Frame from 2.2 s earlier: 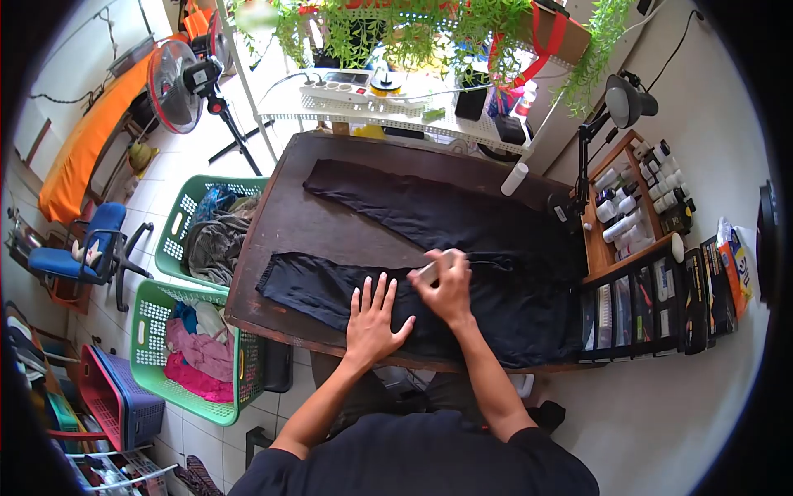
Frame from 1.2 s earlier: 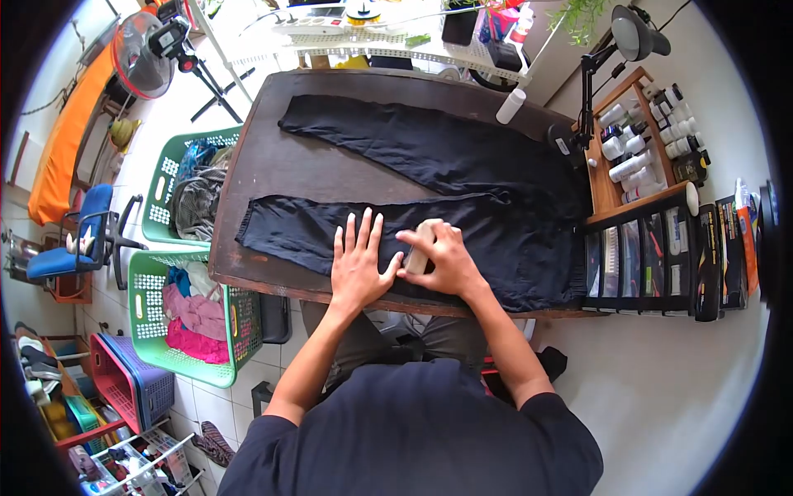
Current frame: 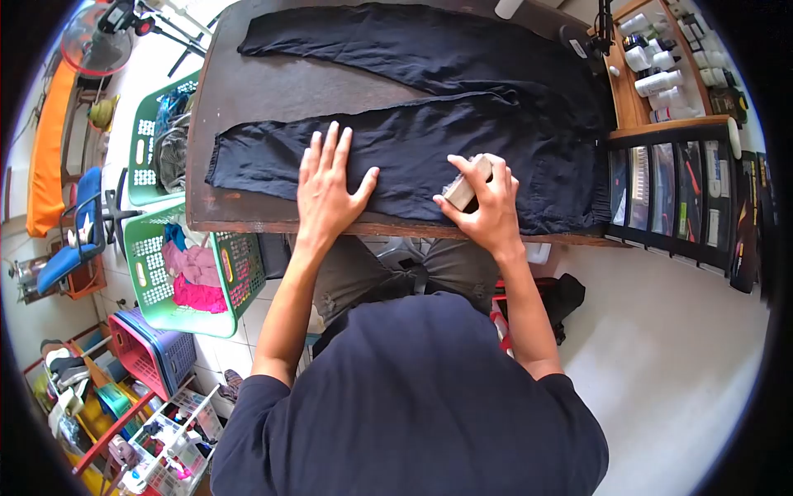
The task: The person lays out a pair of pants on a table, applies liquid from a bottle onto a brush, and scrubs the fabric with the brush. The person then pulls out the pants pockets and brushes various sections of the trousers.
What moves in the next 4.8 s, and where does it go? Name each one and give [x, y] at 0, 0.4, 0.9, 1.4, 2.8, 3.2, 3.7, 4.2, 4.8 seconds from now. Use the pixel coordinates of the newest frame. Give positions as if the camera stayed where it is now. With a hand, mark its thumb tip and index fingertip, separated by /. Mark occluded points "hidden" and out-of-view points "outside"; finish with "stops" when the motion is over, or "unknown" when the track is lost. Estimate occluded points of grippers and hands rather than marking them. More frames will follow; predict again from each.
black pants: [483, 97] [483, 102] [464, 94] [453, 103] [494, 106] [498, 105] [490, 106] [495, 111] [510, 113]
wooden scrub brush: [467, 185] [540, 163] [438, 136] [399, 174] [406, 156] [396, 164] [489, 151] [433, 172] [439, 152]
left hand: [369, 172]/[341, 131] [342, 170]/[311, 132] unknown
right hand: [443, 197]/[456, 157] [504, 169]/[523, 138] [405, 161]/[418, 121] [385, 184]/[380, 143] [378, 182]/[382, 140] [375, 183]/[377, 139] [470, 163]/[481, 124] [420, 181]/[427, 139] [409, 171]/[416, 131]

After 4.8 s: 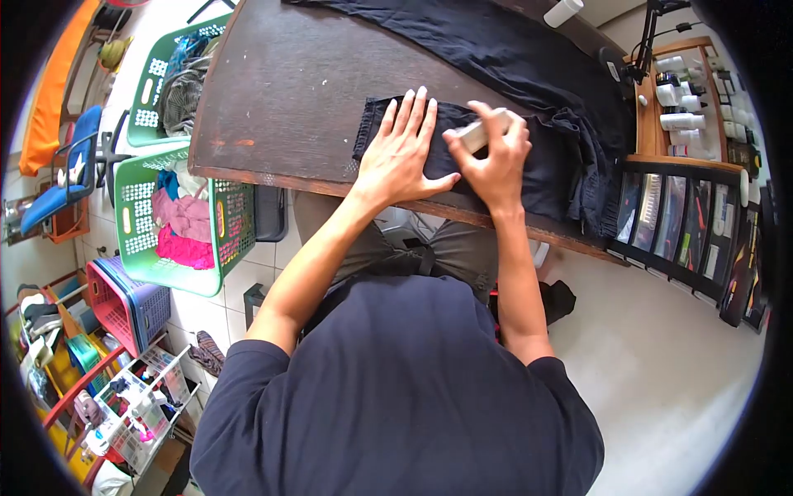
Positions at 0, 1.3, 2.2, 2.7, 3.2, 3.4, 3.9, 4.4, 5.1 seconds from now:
black pants: [551, 114] [559, 106] [564, 112] [558, 108] [558, 110] [560, 111] [565, 113] [558, 110] [571, 121]
wooden scrub brush: [476, 135] [454, 136] [437, 142] [433, 140] [433, 140] [432, 138] [424, 136] [406, 102] [403, 115]
left hand: [450, 176]/[430, 102] [404, 146]/[393, 102] unknown
right hand: [441, 148]/[458, 110] [433, 142]/[453, 101] [409, 157]/[423, 114] [403, 154]/[417, 112] [403, 155]/[416, 113] [406, 156]/[417, 113] [402, 142]/[421, 100] [380, 116]/[396, 76] [381, 120]/[410, 69]

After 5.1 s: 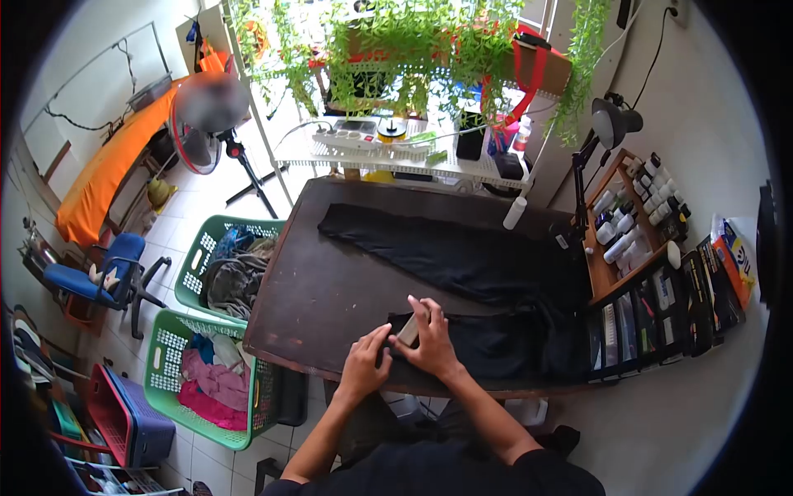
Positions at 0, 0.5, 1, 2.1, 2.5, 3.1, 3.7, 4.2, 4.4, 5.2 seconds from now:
black pants: [520, 306] [524, 305] [522, 305] [524, 303] [522, 303] [522, 305] [517, 307] [492, 298] [479, 301] [468, 307]
wooden scrub brush: [409, 330] [402, 344] [406, 356] [421, 371] [431, 364] [452, 348] [556, 335] [565, 338] [569, 345] [582, 342]
left hand: [388, 353]/[392, 328] [380, 340]/[388, 313] [379, 338]/[390, 317] [386, 339]/[390, 317] [390, 346]/[399, 324] [396, 354]/[406, 324] [396, 382]/[396, 347] [296, 356]/[296, 336] [276, 354]/[278, 336] [265, 351]/[267, 335]
right hand: [394, 334]/[411, 299] [387, 362]/[394, 325] [390, 378]/[391, 341] [408, 390]/[405, 357] [411, 388]/[411, 354] [434, 360]/[446, 330] [535, 338]/[558, 322] [546, 339]/[563, 325] [554, 345]/[569, 331] [572, 347]/[585, 332]

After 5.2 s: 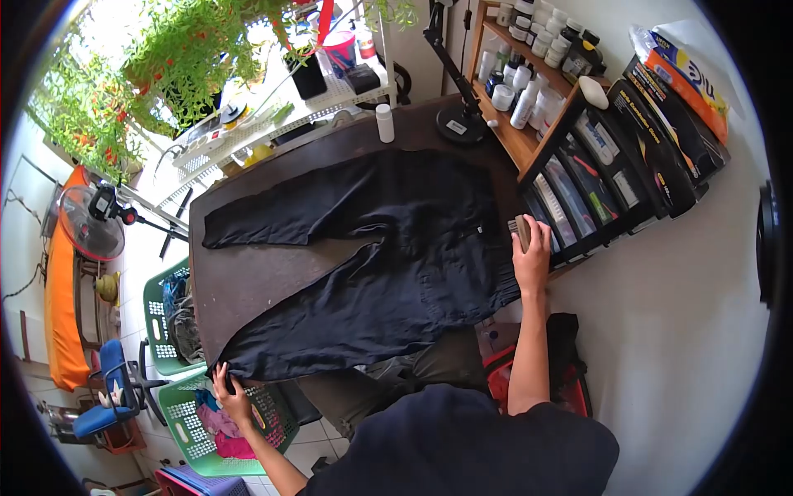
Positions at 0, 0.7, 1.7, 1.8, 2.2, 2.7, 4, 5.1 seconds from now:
black pants: [390, 238] [388, 238] [377, 247] [375, 246] [355, 205] [349, 208] [351, 309] [346, 251]
left hand: [233, 380]/[226, 365] [235, 379]/[226, 365] [182, 360]/[180, 354] [163, 328]/[162, 323] [183, 217]/[176, 222] [217, 236]/[210, 241] [169, 356]/[166, 352] [235, 394]/[227, 373]
right hand: [515, 238]/[524, 217] [515, 240]/[521, 219] [521, 268]/[511, 253] [516, 238]/[510, 225] [482, 160]/[494, 142] [462, 192]/[482, 167] [502, 244]/[508, 204] [482, 220]/[494, 202]

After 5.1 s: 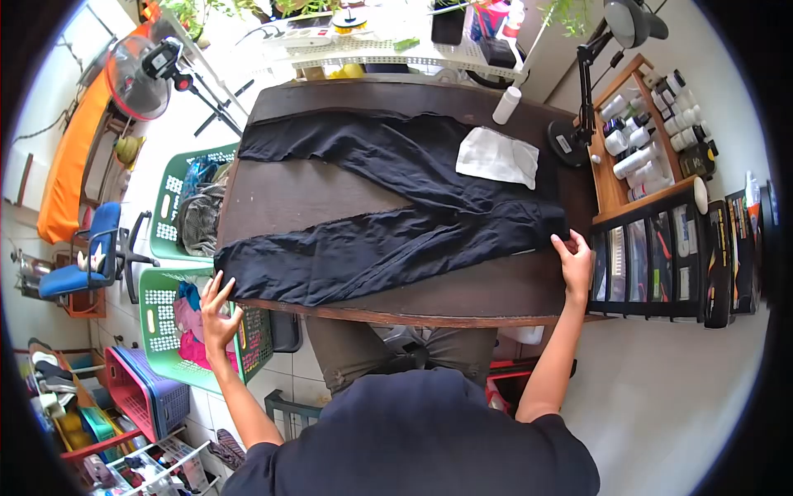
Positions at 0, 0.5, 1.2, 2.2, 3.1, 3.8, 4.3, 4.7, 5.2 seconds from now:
black pants: [428, 208] [438, 206] [422, 213] [420, 210] [430, 209] [436, 213] [428, 208] [424, 208] [409, 212]
wooden scrub brush: [584, 269] [584, 269] [584, 269] [584, 269] [584, 269] [583, 261] [577, 252] [569, 185] [475, 130]
left hand: [235, 308]/[234, 283] [221, 291]/[224, 286] [215, 243]/[209, 236] [296, 160]/[272, 148] [274, 160]/[250, 146] [273, 158]/[250, 146] [269, 158]/[251, 154] [267, 160]/[254, 154] [262, 163]/[251, 155]
right hand: [554, 240]/[568, 229] [550, 237]/[558, 222] [563, 238]/[571, 237] [506, 190]/[522, 171] [495, 181]/[513, 158] [575, 261]/[588, 246] [574, 259]/[584, 240] [561, 193]/[577, 166] [476, 126]/[474, 106]

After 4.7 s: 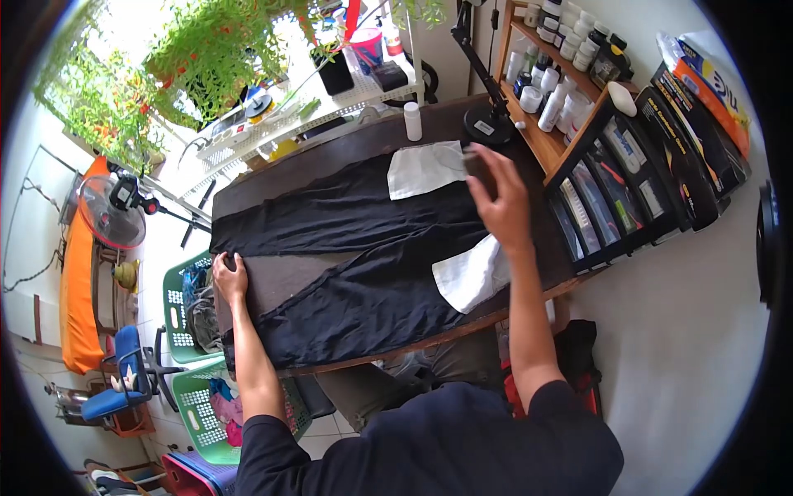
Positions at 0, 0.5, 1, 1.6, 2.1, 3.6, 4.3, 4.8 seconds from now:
wooden scrub brush: [478, 170] [388, 160] [412, 151] [414, 152] [409, 153] stops
left hand: [237, 254]/[226, 253] [234, 258]/[223, 255] [265, 185]/[249, 180] [471, 213]/[475, 216] [326, 195]/[362, 182] [354, 232]/[356, 227] [354, 197]/[360, 202] [384, 199]/[389, 212]
right hand: [472, 182]/[473, 149] [386, 156]/[379, 139] [422, 140]/[408, 129] [430, 135]/[409, 128] [421, 135]/[399, 129] stops

